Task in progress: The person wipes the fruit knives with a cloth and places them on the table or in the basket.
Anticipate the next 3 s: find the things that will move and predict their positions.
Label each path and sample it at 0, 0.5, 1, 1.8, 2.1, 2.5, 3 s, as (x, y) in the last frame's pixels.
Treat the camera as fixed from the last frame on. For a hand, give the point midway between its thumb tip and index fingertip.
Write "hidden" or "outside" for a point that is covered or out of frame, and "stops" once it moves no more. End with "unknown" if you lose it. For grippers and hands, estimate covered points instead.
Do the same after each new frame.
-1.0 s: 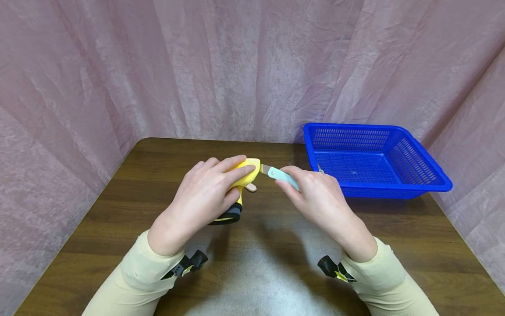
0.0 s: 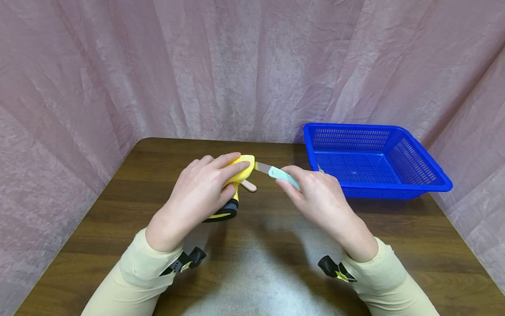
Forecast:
yellow cloth with dark stripes: (234, 183) (230, 181) (226, 178) (224, 175) (227, 176) (231, 177) (232, 178)
fruit knife with mint handle: (275, 173) (276, 172) (276, 170) (284, 162) (289, 160) (302, 158) (324, 153)
left hand: (235, 174) (232, 171) (229, 169) (226, 164) (230, 165) (234, 167) (235, 168)
right hand: (277, 178) (278, 178) (278, 177) (286, 165) (290, 165) (306, 163) (330, 159)

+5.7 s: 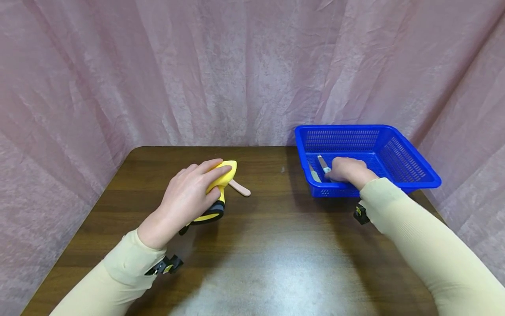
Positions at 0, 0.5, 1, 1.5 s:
yellow cloth with dark stripes: (217, 188) (215, 187) (211, 188) (207, 190)
left hand: (221, 177) (219, 176) (214, 178) (210, 180)

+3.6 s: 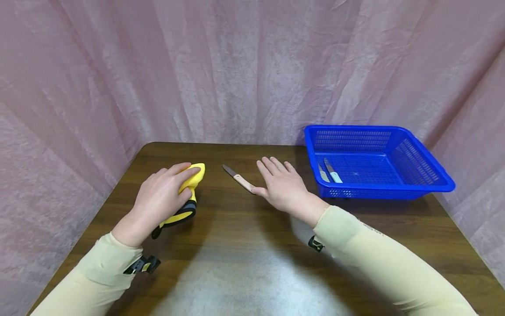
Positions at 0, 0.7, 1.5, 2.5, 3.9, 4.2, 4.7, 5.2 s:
yellow cloth with dark stripes: (187, 190) (186, 190) (186, 193) (188, 194) (218, 181) (227, 178) (239, 178) (246, 178)
fruit knife with pale pink handle: (239, 179) (239, 179) (238, 177) (243, 184) (265, 174) (271, 174) (278, 173) (279, 171)
left hand: (192, 178) (191, 179) (192, 182) (193, 183) (222, 169) (231, 167) (243, 167) (249, 167)
right hand: (253, 175) (241, 182) (240, 188) (248, 190) (274, 180) (282, 180) (289, 180) (289, 177)

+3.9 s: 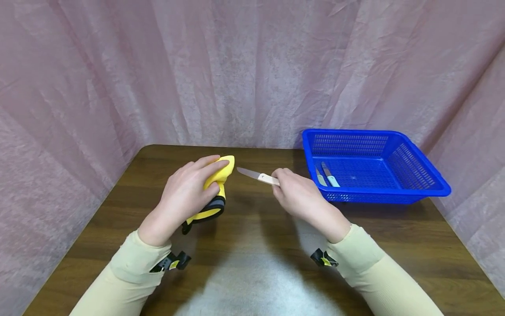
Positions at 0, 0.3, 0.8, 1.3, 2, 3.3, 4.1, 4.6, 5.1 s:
yellow cloth with dark stripes: (215, 184) (225, 181) (237, 181) (243, 182) (250, 191) (248, 191) (241, 188) (236, 186) (233, 184)
fruit knife with pale pink handle: (263, 177) (269, 177) (275, 177) stops
left hand: (219, 173) (228, 171) (241, 170) (247, 170) (253, 181) (250, 181) (244, 178) (240, 176) (235, 173)
right hand: (272, 184) (280, 183) (286, 184) (287, 181) (283, 183) (283, 181) stops

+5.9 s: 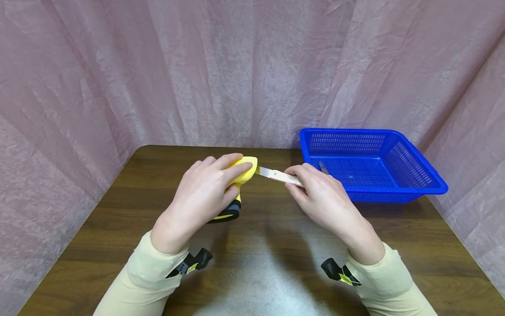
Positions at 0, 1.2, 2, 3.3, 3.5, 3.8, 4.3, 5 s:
yellow cloth with dark stripes: (236, 184) (248, 193) (240, 189) (229, 183) (228, 182) (229, 178) (231, 178) (235, 181)
left hand: (238, 174) (251, 183) (243, 179) (231, 172) (230, 171) (231, 168) (233, 167) (238, 171)

